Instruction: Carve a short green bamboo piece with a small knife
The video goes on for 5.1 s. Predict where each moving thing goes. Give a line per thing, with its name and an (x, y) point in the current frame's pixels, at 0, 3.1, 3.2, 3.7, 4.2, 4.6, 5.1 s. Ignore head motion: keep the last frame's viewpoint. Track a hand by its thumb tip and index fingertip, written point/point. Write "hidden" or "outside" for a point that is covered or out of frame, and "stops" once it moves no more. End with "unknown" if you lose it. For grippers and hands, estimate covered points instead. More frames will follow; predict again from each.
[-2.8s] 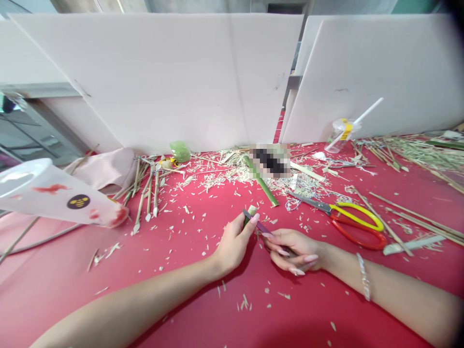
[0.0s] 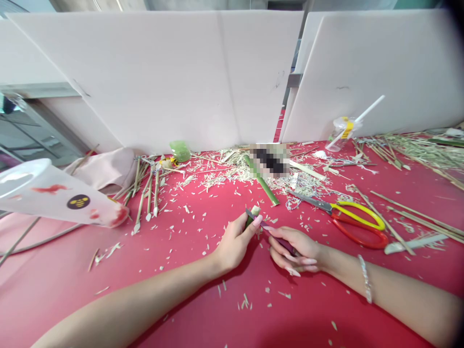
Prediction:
right hand: (270, 229)/(288, 257) (270, 229)/(277, 252) (270, 228)/(276, 251) (267, 229)/(275, 255) (268, 229)/(272, 253) (267, 227)/(272, 253) (269, 230)/(277, 255)

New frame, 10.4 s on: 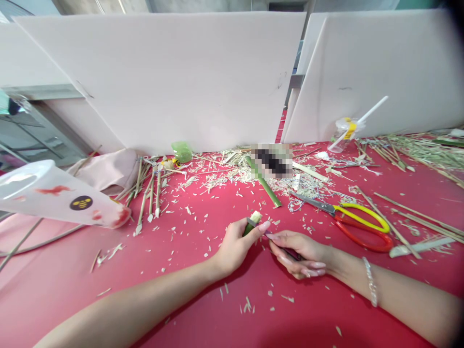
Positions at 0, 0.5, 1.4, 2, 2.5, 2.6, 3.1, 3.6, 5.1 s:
right hand: (272, 234)/(282, 258) (272, 233)/(282, 259) (267, 236)/(273, 258) (269, 229)/(274, 257) (272, 230)/(280, 255) (272, 231)/(281, 254) (277, 233)/(289, 250) (272, 231)/(280, 258) (271, 229)/(276, 255)

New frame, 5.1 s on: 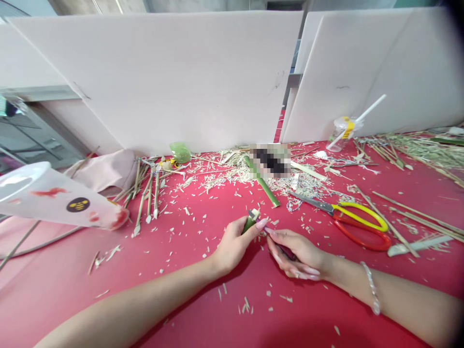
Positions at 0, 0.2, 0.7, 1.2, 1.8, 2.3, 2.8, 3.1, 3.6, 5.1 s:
right hand: (269, 230)/(274, 255) (270, 232)/(277, 256) (274, 233)/(285, 253) (266, 234)/(276, 262) (266, 235)/(273, 260) (265, 232)/(275, 262) (269, 235)/(279, 260) (269, 235)/(279, 260) (268, 235)/(277, 263) (263, 234)/(274, 258)

